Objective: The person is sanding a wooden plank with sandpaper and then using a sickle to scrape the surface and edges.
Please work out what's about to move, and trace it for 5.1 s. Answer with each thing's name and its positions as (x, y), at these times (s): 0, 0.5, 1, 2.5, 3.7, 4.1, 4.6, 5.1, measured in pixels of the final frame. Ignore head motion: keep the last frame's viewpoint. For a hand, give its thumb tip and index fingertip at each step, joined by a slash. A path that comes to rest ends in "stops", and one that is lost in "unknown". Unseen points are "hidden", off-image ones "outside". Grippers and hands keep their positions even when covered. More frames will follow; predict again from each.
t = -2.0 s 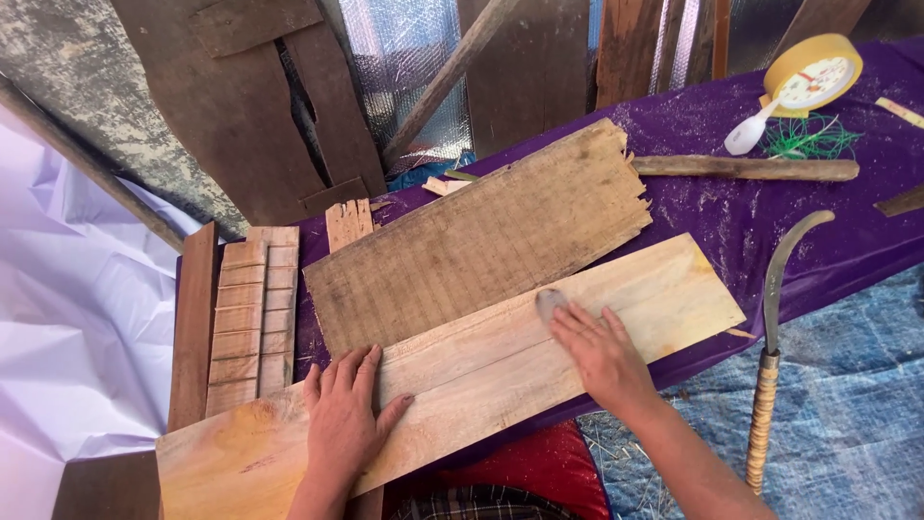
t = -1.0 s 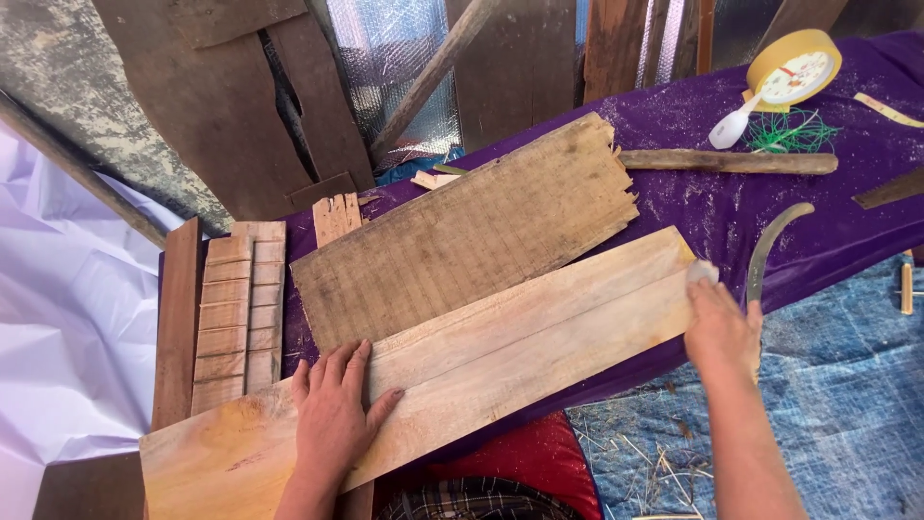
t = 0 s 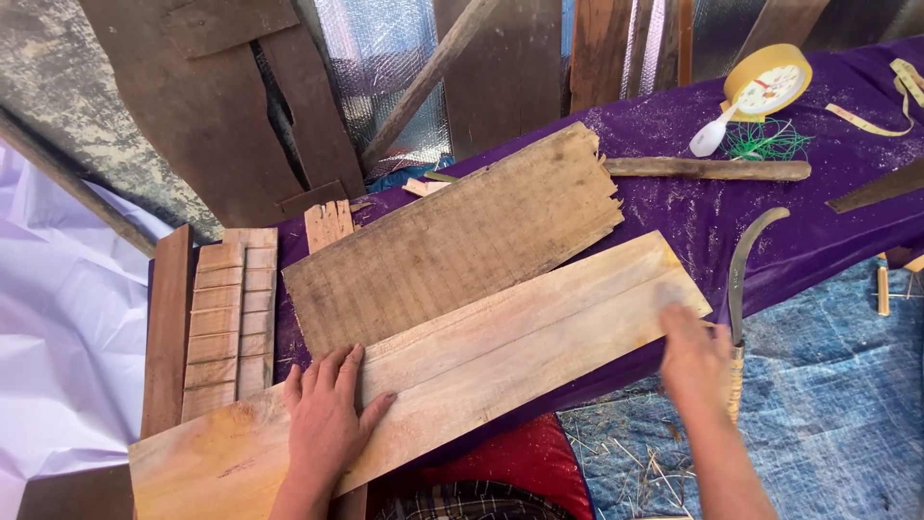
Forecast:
small grey sandpaper piece: (668, 296) (586, 302) (595, 281) (635, 248) (602, 300) (688, 282) (659, 308) (575, 340)
right hand: (673, 343)/(656, 314) (619, 348)/(582, 304) (592, 319)/(568, 291) (626, 253)/(622, 244) (610, 329)/(590, 302) (673, 315)/(668, 285) (669, 355)/(645, 309) (596, 380)/(569, 348)

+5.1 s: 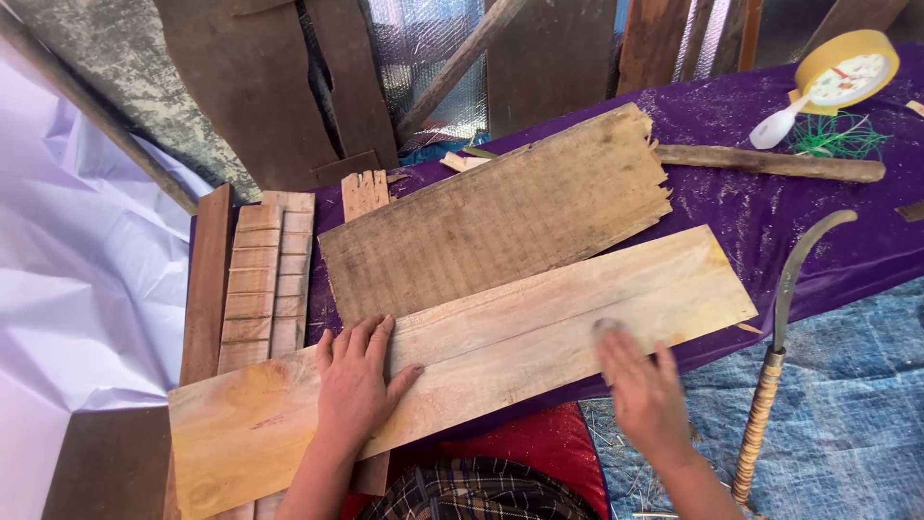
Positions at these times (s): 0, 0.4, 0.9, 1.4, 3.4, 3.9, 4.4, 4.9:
long pale wooden plank: (468, 352) (468, 352) (468, 352) (468, 352) (460, 356) (456, 368) (463, 355) (469, 354)
small grey sandpaper piece: (606, 329) (548, 317) (584, 275) (590, 273) (531, 248) stops
sickle with wrapped handle: (777, 347) (777, 347) (777, 347) (777, 347) (777, 347) (766, 359) hidden (519, 401)
left hand: (420, 365)/(388, 318) (423, 365)/(389, 320) (422, 369)/(391, 320) (421, 374)/(393, 322) (321, 458)/(377, 442) (347, 428)/(363, 407) (378, 441)/(379, 433) (388, 439)/(387, 446)
right hand: (627, 372)/(602, 337) (557, 359)/(537, 329) (578, 314)/(565, 289) (591, 310)/(577, 285) (788, 364)/(815, 355) (747, 354)/(765, 361) (735, 390)/(743, 350) (611, 431)/(627, 423)

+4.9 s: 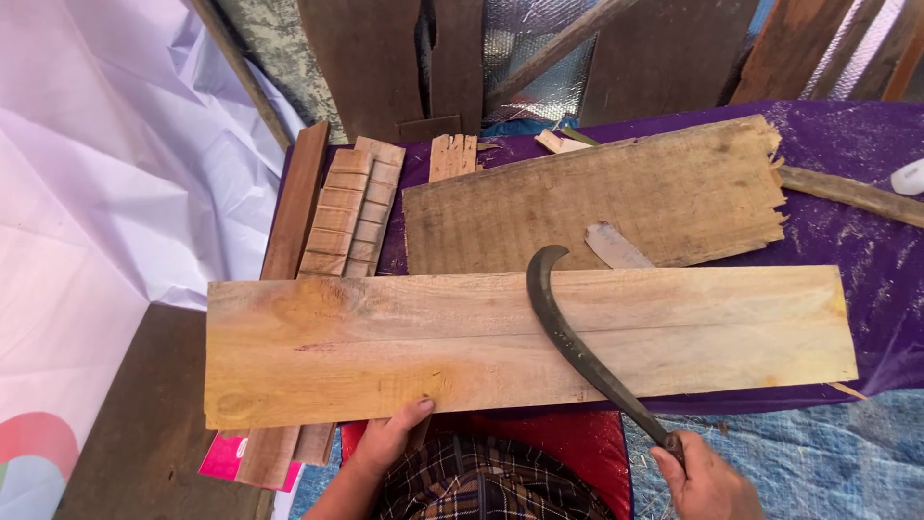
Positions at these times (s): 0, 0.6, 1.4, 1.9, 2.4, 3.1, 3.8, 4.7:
long pale wooden plank: (525, 341) (517, 348) (509, 349) (498, 349) (495, 348) stops
sickle with wrapped handle: (635, 410) (651, 408) (685, 395) (703, 399) (736, 404) (740, 414) (828, 410) (866, 409)
left hand: (429, 402)/(425, 408) (430, 413)/(426, 420) (429, 411)/(411, 428) (424, 410)/(428, 406) (427, 410)/(429, 410) (431, 410)/(426, 407) (433, 410)/(430, 404) (435, 408)/(432, 400)
right hand: (653, 454)/(671, 450) (672, 457)/(695, 460) (700, 440)/(717, 454) (720, 441)/(738, 463) (748, 451)/(764, 476) (761, 467)/(779, 493) (817, 459)/(833, 494) (857, 443)/(866, 472)

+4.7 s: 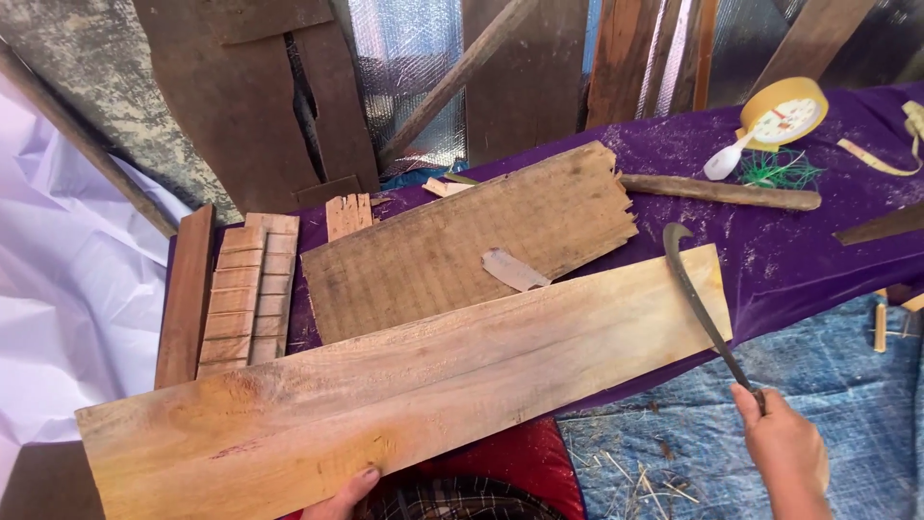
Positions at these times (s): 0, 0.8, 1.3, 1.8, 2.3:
sickle with wrapped handle: (726, 355) (675, 364) (683, 362) (696, 354) (705, 360)
right hand: (733, 386)/(749, 408) (695, 408)/(724, 417) (706, 404)/(731, 418) (711, 400)/(738, 414) (714, 404)/(732, 409)

